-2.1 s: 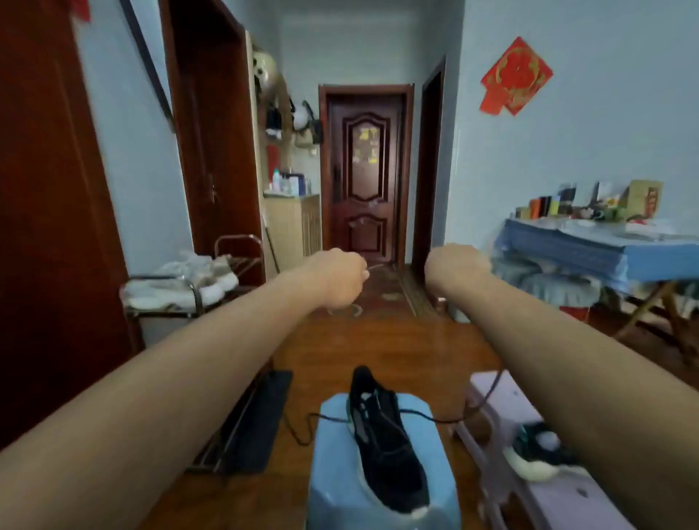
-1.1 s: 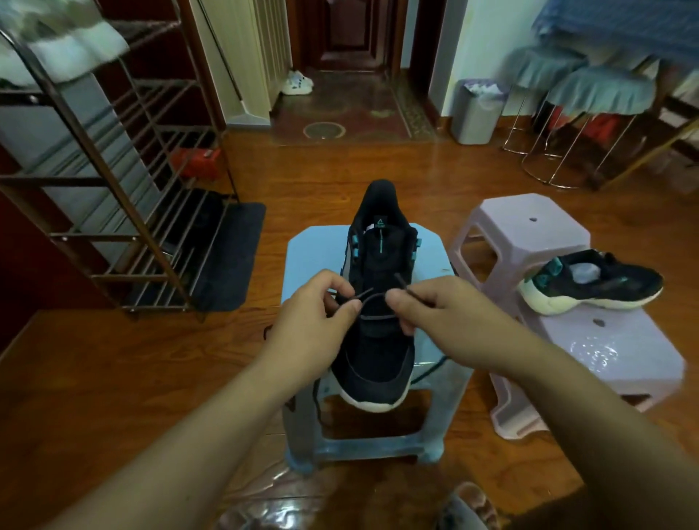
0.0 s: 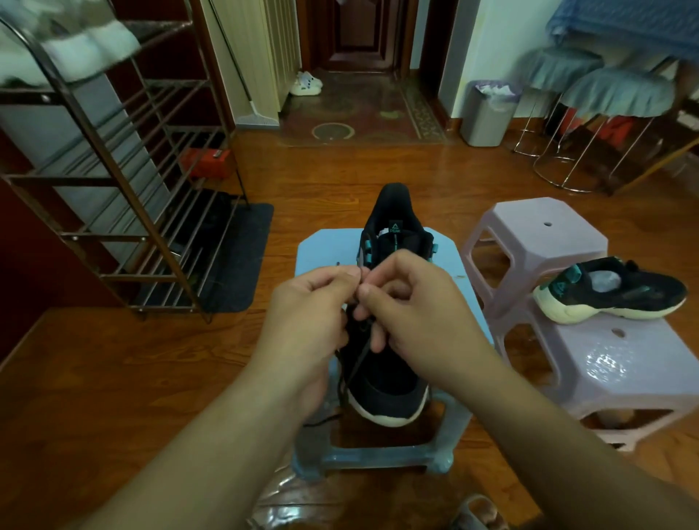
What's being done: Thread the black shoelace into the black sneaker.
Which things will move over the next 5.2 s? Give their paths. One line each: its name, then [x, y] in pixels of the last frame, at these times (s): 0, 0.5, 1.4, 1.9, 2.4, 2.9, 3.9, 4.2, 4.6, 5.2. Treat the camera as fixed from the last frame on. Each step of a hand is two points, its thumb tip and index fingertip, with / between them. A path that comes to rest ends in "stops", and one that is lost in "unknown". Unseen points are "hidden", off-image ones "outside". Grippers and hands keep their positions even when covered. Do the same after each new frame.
black sneaker with white sole: [388, 317] [381, 309] [380, 312] [384, 316] [396, 307] stops
black shoelace: [360, 344] [374, 326] [370, 320] [371, 323] [400, 311] [395, 309] [399, 308] [397, 304] stops
left hand: [352, 276]/[372, 279] [355, 288]/[352, 301] [360, 285]/[353, 299] [371, 271]/[357, 291] [378, 272]/[365, 279] [354, 347]/[354, 340] [377, 350]/[384, 322] [380, 351]/[381, 321] [382, 348]/[389, 313] [382, 347]/[387, 319]
right hand: [362, 286]/[363, 292] [389, 289]/[386, 271] [370, 285]/[372, 281] [376, 280]/[375, 285] [579, 247]/[566, 239] [464, 344]/[450, 331] [506, 267]/[486, 293] [564, 273]/[552, 267] [422, 286]/[428, 282] [484, 288]/[485, 278]

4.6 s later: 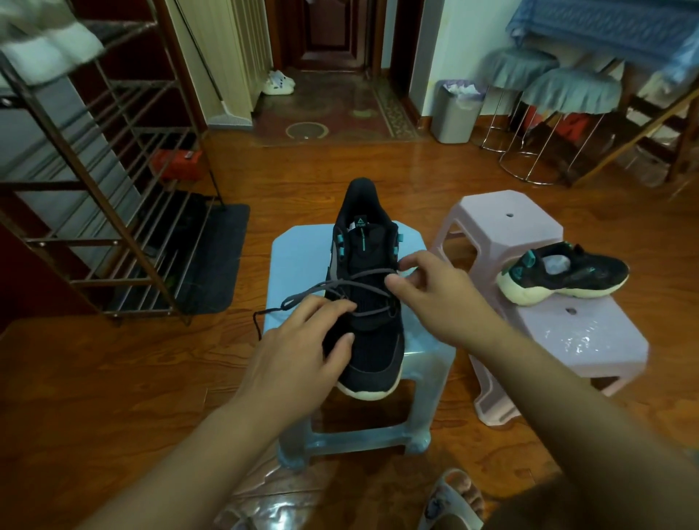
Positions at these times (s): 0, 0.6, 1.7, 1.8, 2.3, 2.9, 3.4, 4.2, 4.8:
black sneaker with white sole: [367, 291] [366, 291] [376, 289] [376, 290] [383, 288] [383, 288] [383, 288] [383, 288] [384, 295]
black shoelace: [366, 288] [367, 289] [381, 283] [379, 284] [390, 307] [373, 313] [392, 305] [401, 301] [397, 303]
left hand: [351, 331]/[357, 299] [351, 330]/[356, 305] [367, 318]/[367, 277] [369, 321]/[367, 281] [392, 312]/[386, 323] [343, 298]/[314, 335] [372, 271]/[391, 278] [396, 273]/[412, 278] [390, 261]/[398, 251]
right hand: [386, 273]/[392, 270] [443, 273]/[445, 265] [429, 268]/[420, 284] [432, 272]/[424, 287] [474, 294]/[462, 301] [547, 297]/[531, 276] [442, 240]/[423, 225] [417, 263]/[398, 266] [412, 263]/[407, 267]

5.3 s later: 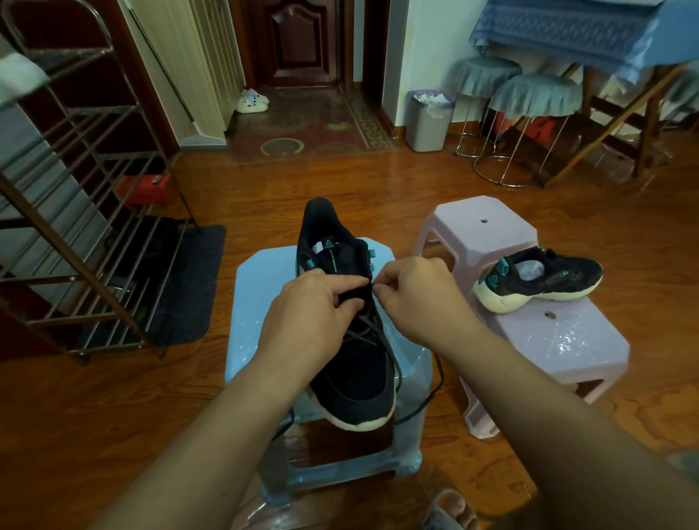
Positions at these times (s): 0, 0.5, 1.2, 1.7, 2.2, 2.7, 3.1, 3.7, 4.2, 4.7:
black sneaker with white sole: [352, 326] [347, 327] [338, 324] [338, 324] [344, 323] [338, 322] [332, 322] [340, 318] [320, 329] [320, 329]
black shoelace: [368, 330] [364, 334] [332, 310] [317, 307] [348, 309] [324, 308] [320, 308] [316, 310] [288, 352] [333, 358]
left hand: [360, 293]/[368, 267] [358, 287]/[369, 276] [65, 289]/[77, 283] [161, 241]/[168, 250] [322, 293]/[307, 312] [164, 293]/[149, 320] [132, 299]/[129, 326] [188, 357]/[163, 376] [266, 357]/[249, 381] [322, 310]/[338, 317]
right hand: [377, 280]/[372, 287] [373, 290]/[374, 301] [396, 287]/[353, 267] [383, 260]/[352, 267] [375, 263]/[351, 266] [378, 258]/[356, 267] [376, 263]/[350, 270] [367, 285]/[364, 284] [355, 290]/[342, 359] [327, 319]/[301, 322]

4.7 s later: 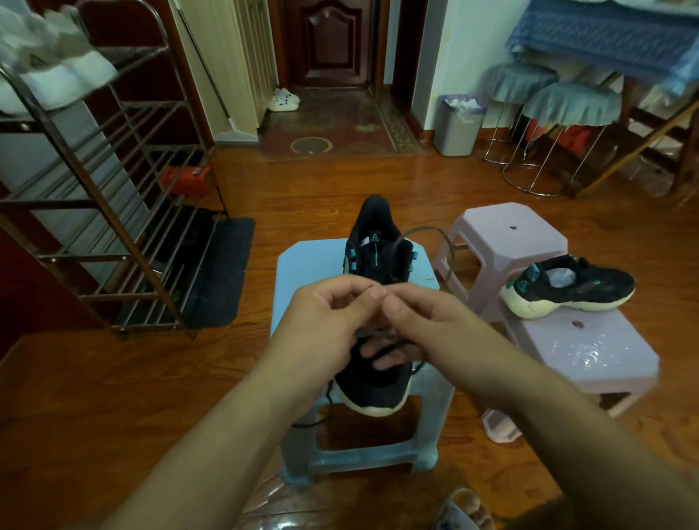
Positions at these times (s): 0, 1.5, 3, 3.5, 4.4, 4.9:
black shoelace: [382, 339] [380, 307] [369, 300] [359, 295] [374, 299] [360, 299]
left hand: [373, 295]/[387, 303] [355, 281]/[366, 279] [363, 298]/[352, 281] [263, 267]/[256, 277] [377, 310]/[355, 257] [299, 270]/[307, 273]
right hand: [380, 302]/[354, 304] [391, 278]/[386, 284] [385, 293]/[399, 245] [384, 290]/[400, 242] [386, 251]/[388, 244] [417, 236]/[415, 214]

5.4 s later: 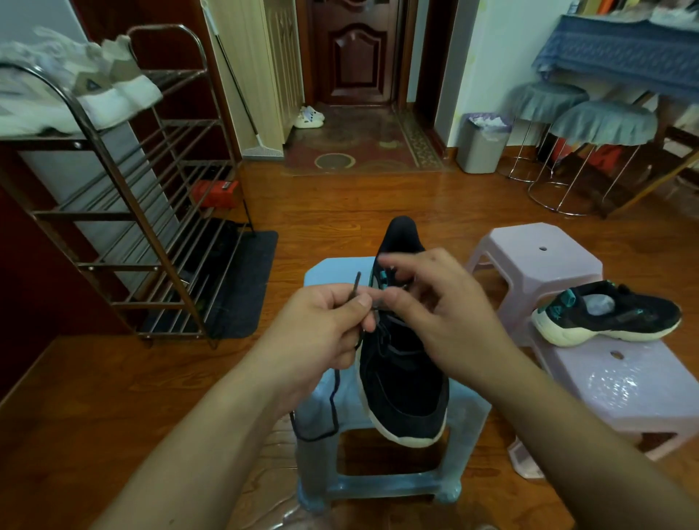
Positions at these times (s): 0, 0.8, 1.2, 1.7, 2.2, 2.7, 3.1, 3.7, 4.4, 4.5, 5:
black shoelace: [366, 333] [391, 337] [400, 332] [402, 333] [406, 331] [392, 331] [405, 325] [407, 321] [409, 320] [407, 322] [412, 319]
left hand: [361, 298]/[378, 311] [323, 273]/[337, 291] [380, 294]/[376, 304] [385, 288]/[382, 300] [382, 280]/[379, 288] [381, 280]/[389, 280] [385, 290]/[382, 279] [397, 318]/[380, 263] [396, 316]/[352, 265] [395, 315]/[353, 264] [396, 316]/[390, 256]
right hand: [385, 287]/[378, 264] [484, 260]/[470, 247] [415, 271]/[416, 273] [408, 279]/[411, 287] [411, 277]/[413, 285] [392, 264]/[387, 256] [426, 258]/[423, 264] [598, 256]/[588, 249] [543, 262]/[548, 269] [533, 279]/[540, 286] [448, 277]/[454, 294]

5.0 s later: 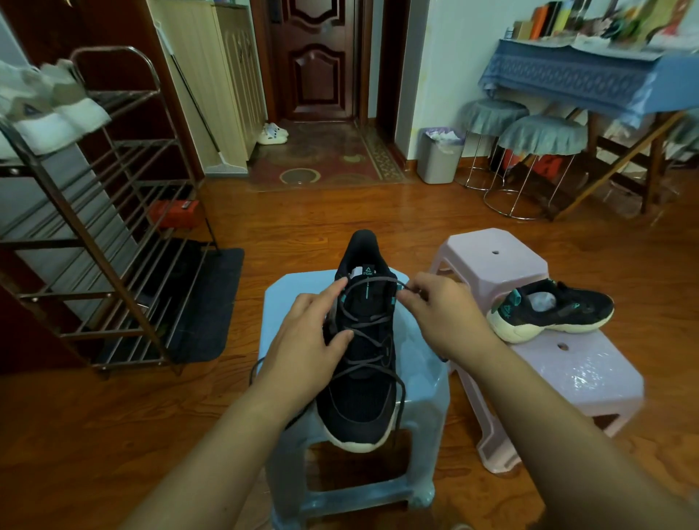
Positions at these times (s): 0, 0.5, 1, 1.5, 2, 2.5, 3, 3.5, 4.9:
left hand: [351, 327]/[341, 269] [344, 326]/[364, 286] [346, 328]/[371, 289] [350, 326]/[341, 272] [349, 326]/[340, 275] [348, 330]/[341, 272] [348, 328]/[343, 274] [348, 330]/[339, 272] [309, 348]/[316, 311]
right hand: [397, 286]/[403, 302] [438, 304]/[430, 322] [400, 298]/[396, 312] [401, 303]/[394, 318] [401, 293]/[395, 311] [417, 248]/[412, 257] [419, 256]/[408, 293] [442, 234]/[425, 239] [397, 289]/[395, 297]

